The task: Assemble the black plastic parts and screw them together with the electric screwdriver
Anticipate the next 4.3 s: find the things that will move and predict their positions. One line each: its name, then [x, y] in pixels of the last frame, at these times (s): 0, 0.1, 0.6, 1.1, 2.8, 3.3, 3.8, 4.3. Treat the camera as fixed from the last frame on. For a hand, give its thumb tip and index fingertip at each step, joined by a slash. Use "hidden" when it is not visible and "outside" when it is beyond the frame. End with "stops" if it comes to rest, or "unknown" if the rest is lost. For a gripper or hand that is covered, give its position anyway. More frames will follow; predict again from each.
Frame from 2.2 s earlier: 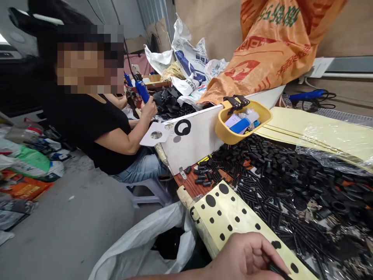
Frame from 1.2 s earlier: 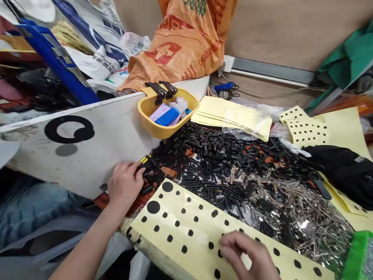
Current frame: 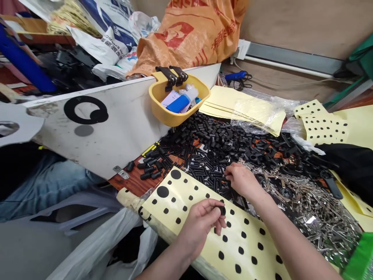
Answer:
black plastic sleeve: [221, 210] [221, 210] [232, 213] [241, 232] hidden hidden hidden hidden
small black spring: hidden hidden [240, 210] [250, 236] hidden hidden hidden hidden
small black spring: hidden hidden hidden hidden hidden hidden [267, 169] [301, 255]
left hand: [225, 208]/[224, 208] [224, 208]/[223, 207] [233, 211]/[232, 211] [245, 237]/[248, 234] [140, 156]/[144, 155] [140, 163]/[145, 158] [194, 187]/[200, 185] [243, 190]/[249, 197]
right hand: [229, 175]/[224, 178] [229, 175]/[223, 177] [247, 211]/[245, 209] [252, 231]/[250, 241] [233, 222]/[231, 233] [231, 162]/[230, 161] [268, 161]/[264, 167] [314, 262]/[303, 254]

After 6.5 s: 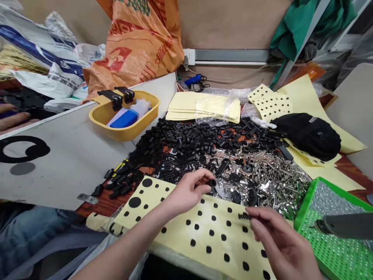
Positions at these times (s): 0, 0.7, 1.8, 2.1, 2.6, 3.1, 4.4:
black plastic sleeve: [212, 183] [209, 240] [227, 278] [218, 269] [216, 252] [213, 247] [208, 244]
left hand: [208, 187]/[214, 182] [205, 243]/[216, 248] outside [218, 271]/outside [216, 254]/[227, 258] [210, 250]/[221, 244] [208, 252]/[213, 248]
right hand: [250, 223]/[247, 215] [214, 238]/[217, 246] [238, 279]/outside [232, 279]/outside [226, 263]/[229, 261] [224, 252]/[227, 258] [228, 251]/[213, 255]

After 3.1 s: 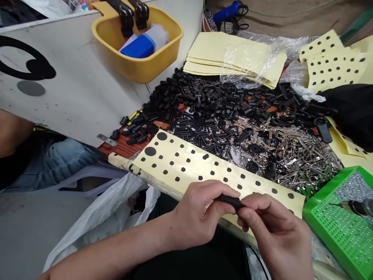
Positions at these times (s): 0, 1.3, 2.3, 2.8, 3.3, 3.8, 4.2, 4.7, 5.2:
black plastic sleeve: [230, 201] [224, 197] [216, 188] hidden hidden [209, 195] [209, 195] [213, 196] [211, 191]
left hand: [229, 203]/[240, 201] [226, 204]/[231, 202] [221, 196]/[226, 189] unknown
right hand: [241, 207]/[243, 212] [242, 207]/[230, 207] unknown

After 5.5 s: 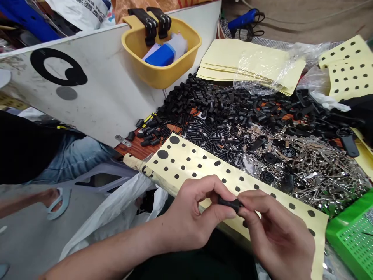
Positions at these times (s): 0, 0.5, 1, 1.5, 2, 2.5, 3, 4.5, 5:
black plastic sleeve: [228, 204] [226, 193] [225, 194] [222, 188] [222, 190] [223, 192] [227, 194] [226, 188] [218, 185]
left hand: [234, 209]/[231, 206] [232, 196]/[228, 192] [232, 201]/[227, 195] [230, 195]/[224, 186] [226, 194]/[223, 188] [225, 193]/[226, 192] [227, 196]/[229, 197] [232, 190]/[228, 188] [227, 188]/[221, 184]
right hand: [241, 210]/[239, 212] [234, 194]/[231, 195] [235, 196]/[234, 201] [235, 191]/[230, 190] [233, 194]/[231, 193] [234, 198]/[231, 196] [239, 197]/[235, 197] [235, 195]/[233, 193] [227, 188]/[224, 192]

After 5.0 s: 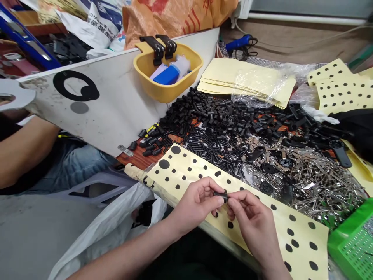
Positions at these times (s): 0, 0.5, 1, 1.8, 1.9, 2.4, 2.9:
black plastic sleeve: [220, 196] [220, 198] [221, 200] [217, 197] [217, 198] [223, 202] [225, 204]
left hand: [229, 199]/[223, 195] [226, 201]/[222, 196] [228, 201]/[222, 199] [224, 201]/[220, 198] [224, 203]/[220, 199] [224, 205]/[226, 209] [226, 207]/[227, 213]
right hand: [229, 199]/[226, 203] [230, 202]/[228, 206] [229, 204]/[227, 205] [227, 199]/[225, 202] [231, 201]/[226, 206] [232, 205]/[230, 211] [232, 205]/[232, 212]

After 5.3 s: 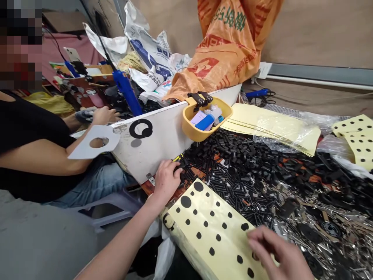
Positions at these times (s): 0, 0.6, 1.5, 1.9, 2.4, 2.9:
black plastic sleeve: hidden hidden [207, 203] [222, 227] [228, 226] [267, 278]
small black spring: hidden hidden hidden hidden [239, 229] outside
left hand: [178, 167]/[181, 166] [220, 225]/[227, 228] [208, 201]/[209, 211] [226, 233]/[227, 225] [233, 232]/[235, 226] outside
right hand: [250, 237]/[251, 249] [206, 162]/[208, 161] [204, 196]/[211, 201] [205, 169]/[206, 169] [251, 226]/[240, 228] outside

